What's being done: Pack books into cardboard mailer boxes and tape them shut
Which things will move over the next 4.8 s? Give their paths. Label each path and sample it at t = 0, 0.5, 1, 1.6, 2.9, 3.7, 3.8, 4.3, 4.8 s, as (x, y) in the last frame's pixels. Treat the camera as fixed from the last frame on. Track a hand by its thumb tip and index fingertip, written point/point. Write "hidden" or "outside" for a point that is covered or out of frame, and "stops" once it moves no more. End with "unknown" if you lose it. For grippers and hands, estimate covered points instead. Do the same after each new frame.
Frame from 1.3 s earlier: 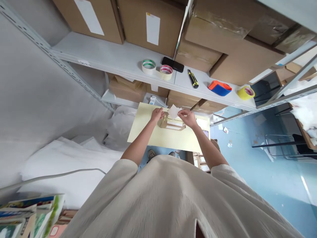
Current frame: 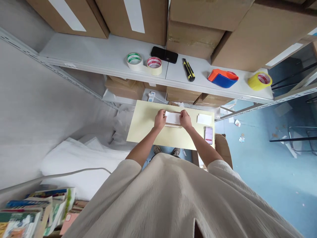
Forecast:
white shipping label: (173, 118) (172, 118) (171, 118) (172, 118) (247, 156) (219, 168) (216, 168) (206, 160) (201, 157)
small taped cardboard mailer box: (173, 120) (173, 120) (173, 120) (173, 119) (246, 155) (218, 168) (215, 168) (205, 160) (201, 157)
left hand: (165, 117)/(166, 112) (165, 118)/(167, 115) (165, 129)/(170, 116) (163, 122)/(162, 112) (236, 154)/(243, 146) (213, 166)/(216, 160) (210, 165)/(214, 160) (201, 159)/(204, 156) (198, 158)/(201, 157)
right hand: (181, 117)/(180, 114) (181, 118)/(179, 114) (171, 127)/(172, 118) (179, 124)/(184, 116) (242, 164)/(269, 163) (217, 174)/(228, 172) (214, 173)/(224, 172) (202, 164)/(209, 165) (201, 162)/(205, 162)

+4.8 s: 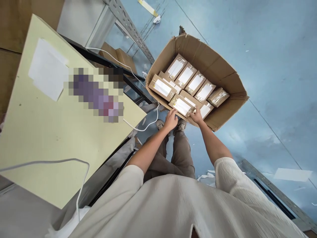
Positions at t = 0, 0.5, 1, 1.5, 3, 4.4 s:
left hand: (176, 118)/(179, 111) (186, 129)/(195, 122) (140, 148)/(154, 131) (81, 189)/(75, 174) outside outside
right hand: (188, 112)/(196, 103) (205, 120)/(206, 116) (178, 138)/(179, 124) (92, 166)/(106, 146) outside outside

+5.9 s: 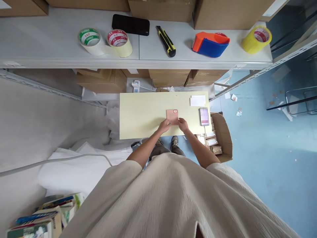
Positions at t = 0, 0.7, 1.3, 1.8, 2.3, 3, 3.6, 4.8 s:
small pink book: (172, 117) (165, 117) (163, 117) (168, 118) (161, 118) (163, 118) (160, 119) (137, 109)
left hand: (170, 125)/(171, 121) (159, 118)/(159, 116) (161, 124)/(160, 120) (166, 126)/(167, 121) (156, 119)/(156, 115) (162, 125)/(161, 120) (151, 118)/(153, 117) (142, 131)/(139, 116)
right hand: (177, 122)/(177, 119) (170, 120)/(170, 119) (167, 121)/(168, 119) (171, 120)/(172, 120) (167, 122)/(166, 121) (168, 123)/(169, 120) (164, 121)/(163, 121) (148, 126)/(142, 117)

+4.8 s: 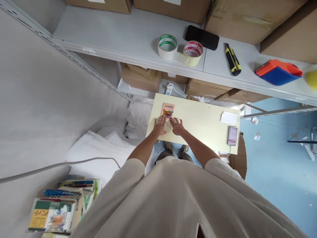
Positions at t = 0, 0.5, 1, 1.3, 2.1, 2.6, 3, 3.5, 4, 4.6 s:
small pink book: (167, 111) (160, 102) stops
orange and blue tape dispenser: (278, 72) (278, 72) (278, 72) (278, 72) (276, 72) (264, 85) (223, 129) (219, 132) (222, 133) (224, 136)
left hand: (166, 133)/(166, 118) (161, 126)/(161, 109) (162, 126)/(163, 111) (174, 123)/(174, 110) (207, 119)/(207, 108) (208, 122)/(208, 114) (204, 127)/(204, 121) (198, 128)/(199, 123) (197, 127)/(199, 122) (192, 127)/(193, 121)
right hand: (174, 130)/(169, 120) (166, 122)/(162, 111) (180, 133)/(177, 122) (196, 132)/(195, 125) (274, 82)/(279, 68) (264, 94)/(260, 90) (221, 135)/(220, 133) (217, 138)/(215, 136) (220, 138)/(218, 135) (212, 134)/(209, 130)

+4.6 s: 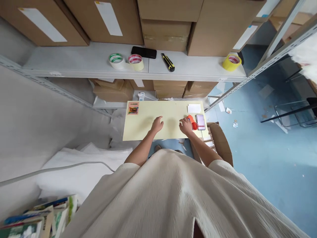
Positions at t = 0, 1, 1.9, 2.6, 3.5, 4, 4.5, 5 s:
thin white foam sheet: hidden (106, 172) (106, 172) (103, 176) (117, 146) (152, 121) (158, 120) (156, 122)
left hand: (163, 122)/(163, 117) (150, 149)/(148, 142) (108, 192)/(105, 185) (110, 190)/(107, 182) (118, 155)/(113, 148) (149, 132)/(146, 125) (154, 132)/(151, 125) (152, 133)/(151, 127)
right hand: (181, 123)/(179, 122) (166, 137)/(163, 137) (120, 169)/(118, 168) (105, 177)/(105, 174) (137, 137)/(135, 134) (168, 121)/(165, 119) (175, 120)/(171, 119) (170, 129)/(168, 125)

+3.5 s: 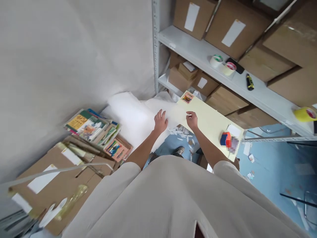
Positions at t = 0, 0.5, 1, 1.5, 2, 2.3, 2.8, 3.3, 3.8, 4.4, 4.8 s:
small pink book: (188, 97) (188, 97) (188, 97) (188, 97) (188, 97) (186, 96) (186, 98) (191, 109) (197, 121) (198, 122) (200, 124)
thin white foam sheet: (167, 112) (197, 114) (199, 117) (195, 117) (193, 114) (193, 114) (193, 114) (193, 114) (193, 118) (195, 117) (197, 119)
left hand: (166, 118)/(165, 111) (191, 120)/(191, 113) (191, 123)/(191, 117) (189, 123)/(189, 118) (183, 100)/(182, 98) stops
right hand: (187, 116)/(186, 113) (210, 122)/(207, 119) (212, 126)/(208, 123) (204, 130)/(202, 126) (202, 128)/(201, 125) (200, 128)/(200, 125) (199, 129)/(199, 125) (200, 129)/(200, 126) (205, 134)/(205, 132) (207, 131)/(207, 129) (209, 132)/(207, 131)

